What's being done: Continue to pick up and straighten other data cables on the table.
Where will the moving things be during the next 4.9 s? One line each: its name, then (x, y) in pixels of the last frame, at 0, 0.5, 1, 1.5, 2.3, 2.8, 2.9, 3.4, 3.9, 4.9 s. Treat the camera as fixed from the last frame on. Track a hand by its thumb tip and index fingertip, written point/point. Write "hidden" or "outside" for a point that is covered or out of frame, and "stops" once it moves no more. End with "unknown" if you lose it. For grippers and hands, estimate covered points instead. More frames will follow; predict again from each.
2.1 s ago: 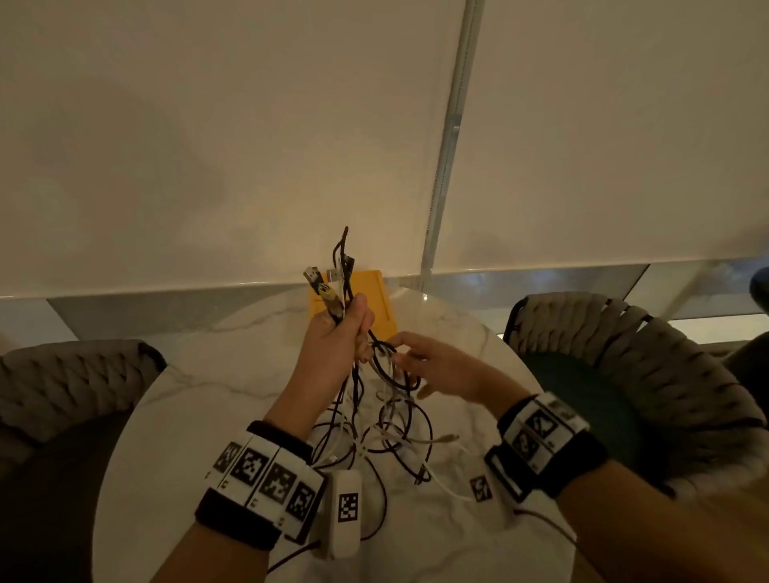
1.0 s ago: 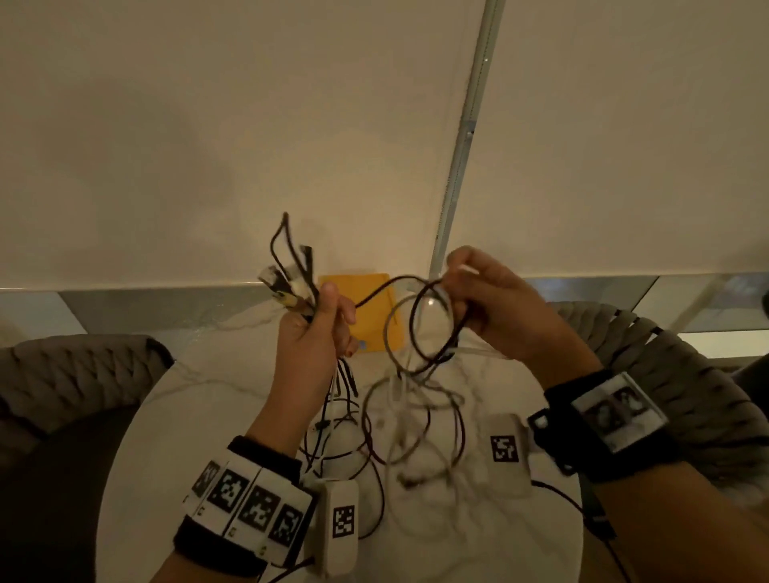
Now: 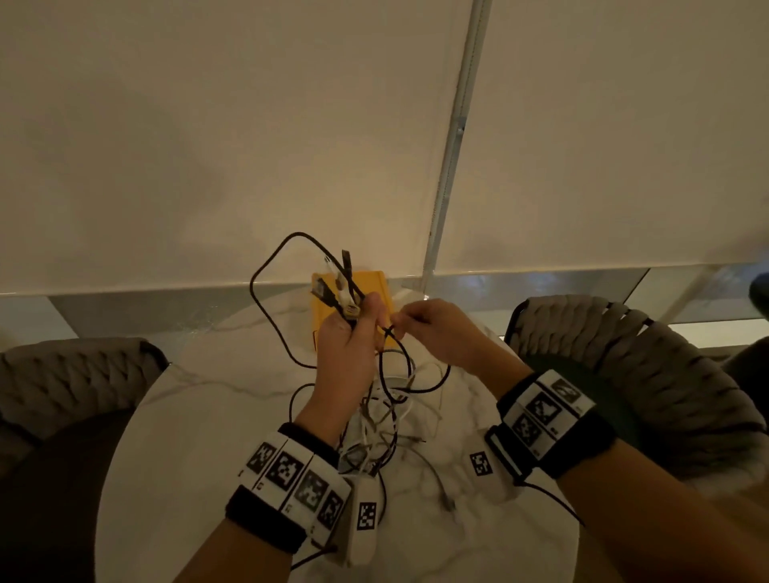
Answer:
bundle of data cables: (363, 379) (343, 381) (352, 380) (353, 372) (318, 408) (284, 408) (287, 404) (300, 395) (285, 405) (286, 408)
thick white data cable: hidden hidden hidden hidden hidden hidden hidden hidden (363, 296) (381, 295)
thin white data cable: hidden hidden hidden hidden (439, 277) (423, 324) (400, 350) (387, 370) stops
black data cable: (384, 337) (382, 320) (393, 309) (391, 307) (334, 353) (287, 348) (298, 340) (337, 339) (308, 330) (325, 336)
left hand: (368, 291)/(381, 329) (360, 292)/(385, 297) (350, 293)/(367, 314) (347, 294)/(366, 319) (295, 362)/(307, 387) (244, 348)/(263, 368) (258, 334)/(274, 356) (295, 324)/(301, 352) (265, 336)/(273, 359) (283, 335)/(286, 360)
right hand: (394, 314)/(399, 338) (391, 290)/(377, 303) (431, 257)/(416, 272) (414, 320)/(408, 340) (473, 218)/(461, 223) (458, 273)/(454, 281) (433, 330)/(427, 341) (341, 339)/(334, 341) (383, 248)/(369, 240) (391, 251)/(390, 274)

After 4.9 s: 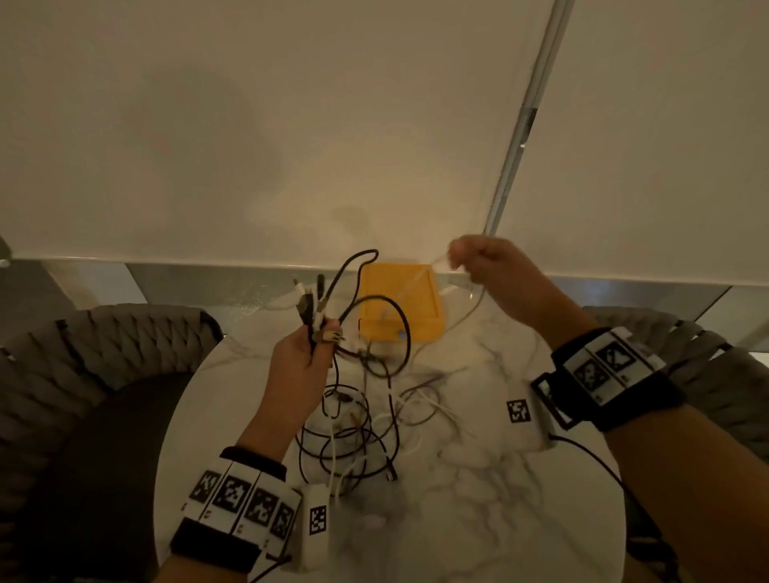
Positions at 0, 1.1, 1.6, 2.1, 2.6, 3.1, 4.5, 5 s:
bundle of data cables: (336, 391) (352, 397) (343, 392) (335, 388) (328, 384) (312, 386) (369, 377) (375, 376)
thick white data cable: (439, 288) (406, 344) (404, 356) (402, 366) (401, 377) (458, 326) (461, 385) (461, 385)
black data cable: (379, 325) (404, 335) (387, 333) (371, 331) (357, 329) (334, 323) (412, 274) (417, 295)
grey data cable: hidden (403, 447) (403, 447) (403, 447) (403, 447) (403, 447) (452, 417) (461, 404)
left hand: (338, 319)/(340, 344) (363, 330)/(364, 354) unknown
right hand: (452, 245)/(450, 268) (395, 315)/(396, 322) unknown

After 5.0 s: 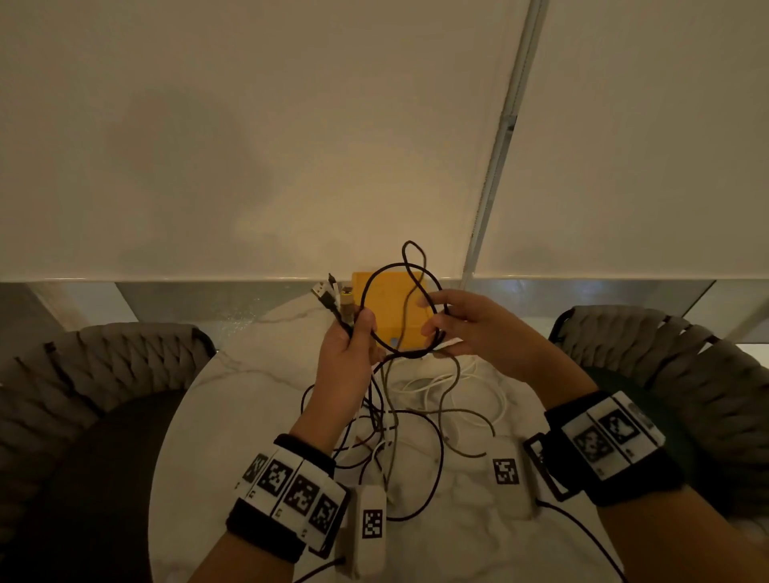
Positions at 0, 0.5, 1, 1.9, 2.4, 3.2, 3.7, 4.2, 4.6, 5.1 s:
bundle of data cables: (367, 385) (360, 387) (337, 378) (333, 417) (309, 428) (286, 421) (295, 421) (294, 429) (294, 418) (304, 402)
black data cable: (405, 303) (402, 307) (418, 356) (382, 416) (402, 296) (389, 446) (358, 352) (451, 322) (411, 518) (332, 508)
grey data cable: (451, 409) (473, 411) (458, 453) (434, 519) (462, 419) (425, 463) stops
left hand: (361, 310)/(376, 324) (389, 332)/(368, 322) (334, 287)/(342, 307) (343, 332)/(327, 369) (300, 366)/(292, 403) (257, 357)/(263, 384) (277, 356)/(279, 390) (267, 395)/(273, 422) (286, 349)/(289, 367) (320, 326)/(310, 342)
right hand: (433, 322)/(415, 305) (421, 331)/(416, 316) (461, 358)/(472, 372) (361, 378)/(359, 384) (497, 254)/(476, 262) (492, 424)/(500, 427) (371, 346)/(367, 356) (634, 179)/(517, 214) (570, 414)/(567, 424) (361, 324)/(352, 313)

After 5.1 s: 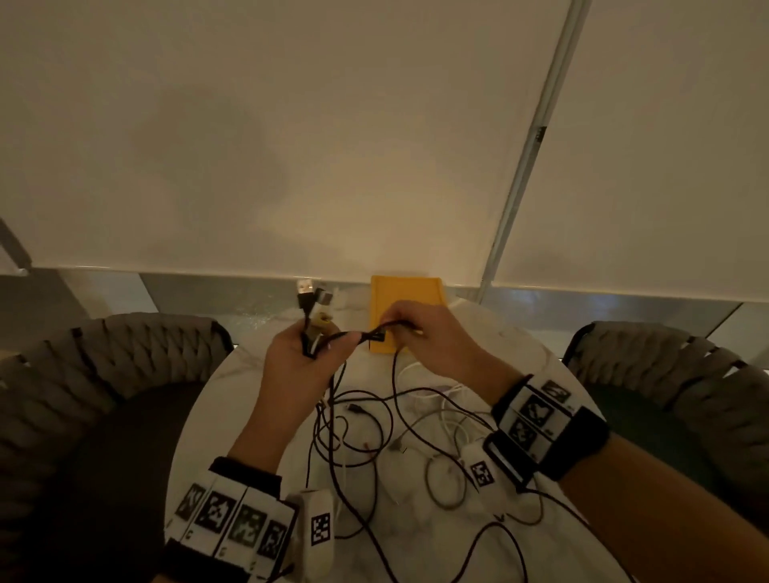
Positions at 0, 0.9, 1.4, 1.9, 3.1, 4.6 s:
bundle of data cables: (330, 403) (263, 381) (255, 358) hidden hidden (313, 408)
black data cable: (354, 511) (425, 464) (479, 270) hidden hidden (479, 478)
left hand: (348, 329)/(339, 344) (234, 292)/(257, 314) (228, 280)/(237, 302) unknown
right hand: (386, 329)/(379, 317) (452, 403)/(452, 394) (575, 235)/(551, 238) unknown

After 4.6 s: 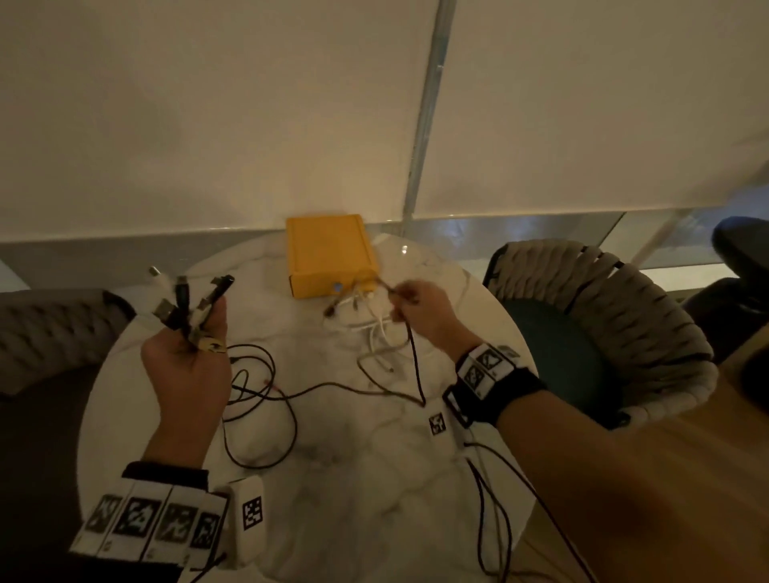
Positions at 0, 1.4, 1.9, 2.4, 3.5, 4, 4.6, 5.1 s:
bundle of data cables: (216, 355) (327, 334) (207, 335) (180, 354) (222, 359) (208, 353) (219, 333) (257, 319)
black data cable: (402, 391) (400, 306) (377, 360) (344, 480) (352, 441) (330, 432) (283, 393) (427, 338)
grey data cable: (379, 361) (379, 361) (379, 361) (379, 361) (379, 361) (379, 361) (316, 370) (355, 381)
left hand: (215, 302)/(200, 283) (389, 325)/(377, 278) (191, 278)/(183, 276) (175, 305)/(175, 302) (229, 322)/(223, 313) (222, 309)/(220, 314) (219, 272)/(217, 305) (283, 260)/(286, 278)
right hand: (393, 296)/(392, 302) (429, 142)/(414, 152) (531, 236)/(525, 232) (484, 386)/(476, 390) (438, 450)/(460, 457) (453, 448)/(447, 458) (300, 389)/(303, 381) (319, 302)/(306, 314)

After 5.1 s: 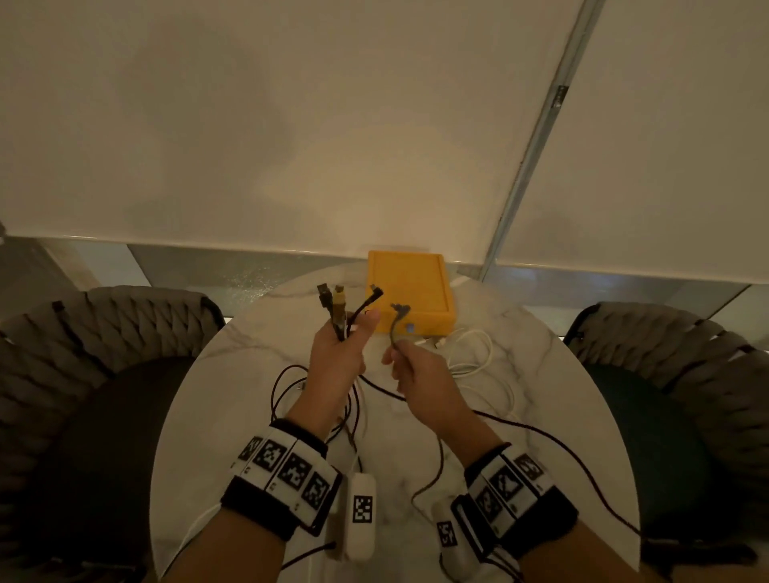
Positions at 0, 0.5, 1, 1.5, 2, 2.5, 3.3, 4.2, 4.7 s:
bundle of data cables: (339, 367) (362, 342) (316, 348) (353, 373) (357, 358) (398, 362) (340, 369) (346, 373) (372, 382)
thick white data cable: (469, 370) (469, 370) (469, 370) (440, 366) (426, 343) (433, 353) (517, 281) (533, 246) (455, 482)
black data cable: (517, 424) (503, 437) (464, 460) (443, 487) (424, 445) (471, 448) (484, 497) (493, 507) (517, 537)
grey data cable: (427, 451) (491, 468) (439, 503) (418, 475) (420, 429) (452, 486) (443, 543) (457, 563) (469, 578)
left hand: (372, 310)/(373, 328) (353, 273)/(371, 299) (283, 256)/(304, 285) (358, 309)/(363, 341) (357, 300)/(364, 328) (420, 305)/(425, 322) (302, 292)/(323, 330) (303, 293)/(324, 336) (362, 297)/(372, 338)
right hand: (398, 354)/(383, 364) (413, 350)/(420, 382) unknown

